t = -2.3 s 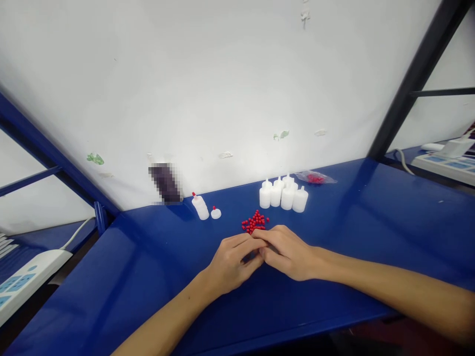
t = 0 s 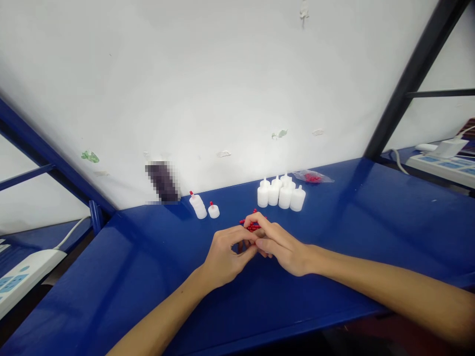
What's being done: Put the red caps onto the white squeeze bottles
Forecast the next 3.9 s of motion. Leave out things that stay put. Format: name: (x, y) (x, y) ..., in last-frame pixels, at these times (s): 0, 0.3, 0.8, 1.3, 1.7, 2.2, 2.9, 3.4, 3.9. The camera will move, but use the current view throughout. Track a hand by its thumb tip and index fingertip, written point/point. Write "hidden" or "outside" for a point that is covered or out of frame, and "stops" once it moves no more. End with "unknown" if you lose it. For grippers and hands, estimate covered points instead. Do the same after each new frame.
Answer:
white nozzle lid: hidden hidden (225, 202) (213, 206) stops
white nozzle lid: hidden hidden hidden (322, 177) (309, 179) (301, 189) (300, 188) (287, 224) (267, 236)
stack of white nozzle lids: (298, 200) (298, 200) (298, 200) (298, 200) (298, 200) (299, 199) (300, 199) (289, 234) (272, 238)
left hand: (259, 243)/(261, 248) (260, 247)/(268, 240) (220, 205)/(219, 205) (210, 202)/(212, 196) (224, 214)/(227, 209) (233, 224)/(239, 217) (237, 226)/(243, 219) (238, 228)/(243, 225) (242, 226)/(242, 226)
right hand: (255, 241)/(246, 235) (257, 241)/(249, 237) (260, 224)/(252, 211) (316, 163)/(312, 158) (310, 173)/(303, 163) (299, 186)/(292, 180) (296, 184)/(297, 182) (275, 227)/(278, 234) (254, 244)/(260, 248)

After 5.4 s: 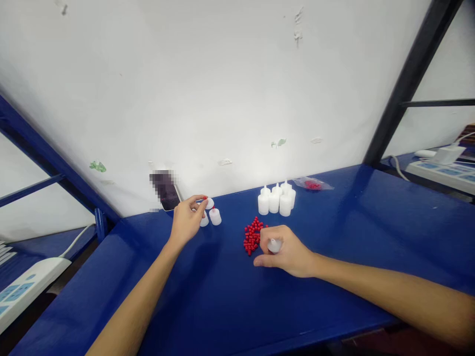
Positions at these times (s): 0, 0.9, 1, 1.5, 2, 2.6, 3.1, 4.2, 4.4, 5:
white nozzle lid: (275, 245) (265, 250) (263, 246) (263, 235) (267, 240) (232, 216) (211, 202) stops
stack of white nozzle lids: (275, 246) (270, 253) (268, 249) (269, 237) (272, 240) (273, 243) (274, 239) hidden hidden (269, 247)
small red cap: hidden hidden hidden (255, 233) hidden hidden (207, 197) (213, 197) stops
left hand: (210, 199)/(208, 198) (242, 230)/(247, 227) (243, 230)/(247, 229) (255, 235)/(255, 235) (261, 242)/(263, 243) (266, 247)/(269, 251) (208, 197)/(206, 199) (240, 245)/(249, 244) (241, 244)/(249, 243) (255, 242)/(258, 240)
right hand: (253, 263)/(271, 257) (255, 261)/(253, 256) (255, 254)/(251, 249) (255, 240)/(262, 239) (257, 239)/(270, 248) (259, 243)/(260, 252) (259, 238)/(266, 248) (260, 248)/(263, 259) (263, 240)/(268, 255) (264, 237)/(267, 255)

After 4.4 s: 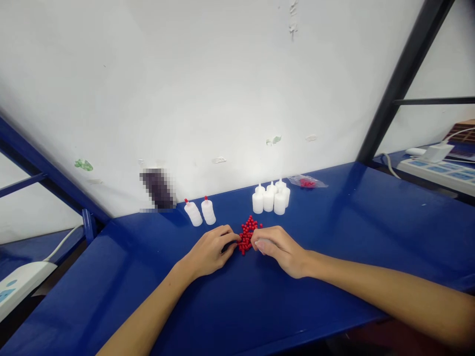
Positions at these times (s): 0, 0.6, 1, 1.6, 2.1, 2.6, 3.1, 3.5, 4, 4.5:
white nozzle lid: hidden (259, 246) (258, 252) (219, 242) (198, 236) stops
white nozzle lid: hidden hidden hidden hidden hidden hidden hidden (261, 265) (224, 244) (197, 229)
stack of white nozzle lids: hidden (263, 248) (261, 254) (265, 249) (267, 245) (266, 250) (265, 258) (264, 266) (269, 253) (274, 241)
small red cap: hidden (251, 241) (253, 247) (216, 236) (196, 231) (194, 230) (194, 230) (194, 230) (194, 230) hidden
left hand: (236, 245)/(243, 244) (248, 244)/(251, 241) (255, 248)/(257, 247) (257, 253)/(259, 256) (198, 231)/(197, 224) (238, 257)/(241, 253) (237, 254)/(240, 256) (253, 271)/(258, 269) (261, 266)/(267, 264) (195, 222)/(185, 234)
right hand: (256, 242)/(262, 257) (258, 238)/(261, 257) (254, 244)/(261, 261) (252, 253)/(258, 263) (252, 245)/(254, 248) (250, 252)/(257, 262) (251, 252)/(263, 263) (249, 273)/(266, 274) (260, 269)/(260, 273) (249, 254)/(262, 249)

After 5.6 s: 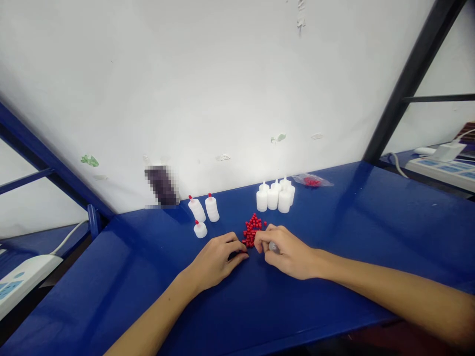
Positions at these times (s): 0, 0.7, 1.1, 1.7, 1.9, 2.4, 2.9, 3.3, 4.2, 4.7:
white nozzle lid: (273, 246) (268, 261) (263, 257) (256, 250) (198, 210) (199, 222) stops
white nozzle lid: hidden hidden hidden hidden hidden hidden (266, 270) (270, 274) (263, 260) (235, 243)
stack of white nozzle lids: (273, 246) hidden hidden (269, 254) (274, 243) (270, 257) (266, 270) (270, 274) (266, 260) hidden
small red cap: hidden hidden hidden hidden hidden hidden hidden hidden (257, 261) (228, 239)
left hand: (245, 256)/(249, 256) (257, 263)/(270, 259) (258, 266)/(274, 265) (240, 247)/(249, 243) (193, 209)/(190, 202) (200, 217)/(196, 214) (242, 246)/(244, 237) (243, 245)/(246, 245) (259, 264)/(260, 260) (261, 266)/(268, 264)
right hand: (269, 254)/(265, 258) (264, 269)/(257, 255) (260, 266)/(248, 251) (255, 261)/(245, 238) (257, 247)/(250, 231) (266, 243)/(254, 249) (260, 280)/(247, 280) (275, 293)/(267, 276) (267, 270)/(266, 266) (254, 265)/(268, 272)

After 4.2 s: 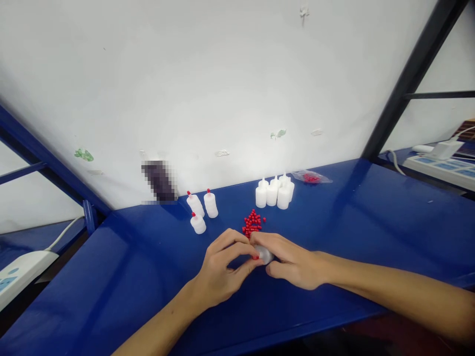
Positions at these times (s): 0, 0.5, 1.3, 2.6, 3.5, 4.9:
white nozzle lid: (262, 255) (233, 239) (194, 217) stops
white nozzle lid: hidden hidden (300, 173) (284, 190) (272, 217) (265, 264)
stack of white nozzle lids: (283, 198) (283, 198) (283, 198) (283, 199) (277, 220) (270, 262)
small red cap: (256, 256) (227, 236) (191, 210) stops
left hand: (258, 259)/(260, 255) (260, 261)/(267, 260) (188, 209)/(188, 202) (239, 250)/(250, 241) (237, 241)/(242, 238) (268, 272)/(267, 266)
right hand: (266, 265)/(265, 261) (253, 260)/(267, 267) (295, 179)/(290, 165) (279, 197)/(279, 191) (267, 227)/(267, 224) (266, 293)/(268, 273)

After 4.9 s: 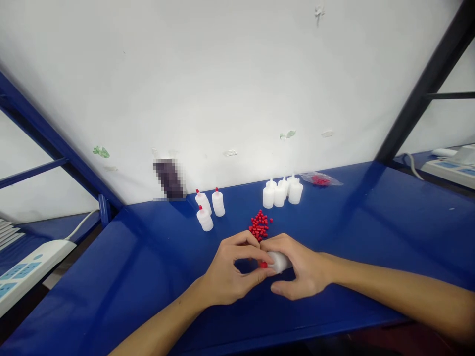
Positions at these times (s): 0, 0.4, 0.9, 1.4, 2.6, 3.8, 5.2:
white nozzle lid: (272, 263) (283, 270) (235, 228) (202, 200) (203, 210) stops
white nozzle lid: hidden hidden hidden (279, 263) (272, 255) hidden (223, 226)
small red cap: (264, 264) (277, 280) (228, 231) (191, 194) (201, 203) stops
left hand: (276, 271)/(275, 266) (278, 281)/(287, 276) (278, 278)/(288, 270) (196, 199)/(198, 203) (246, 232)/(253, 226) (267, 256)/(273, 254) (249, 239)/(253, 238)
right hand: (273, 292)/(275, 272) (294, 318)/(279, 273) (264, 281)/(281, 283) (262, 302)/(280, 273) (268, 262)/(269, 263) (263, 257)/(281, 260) (265, 245)/(271, 259)

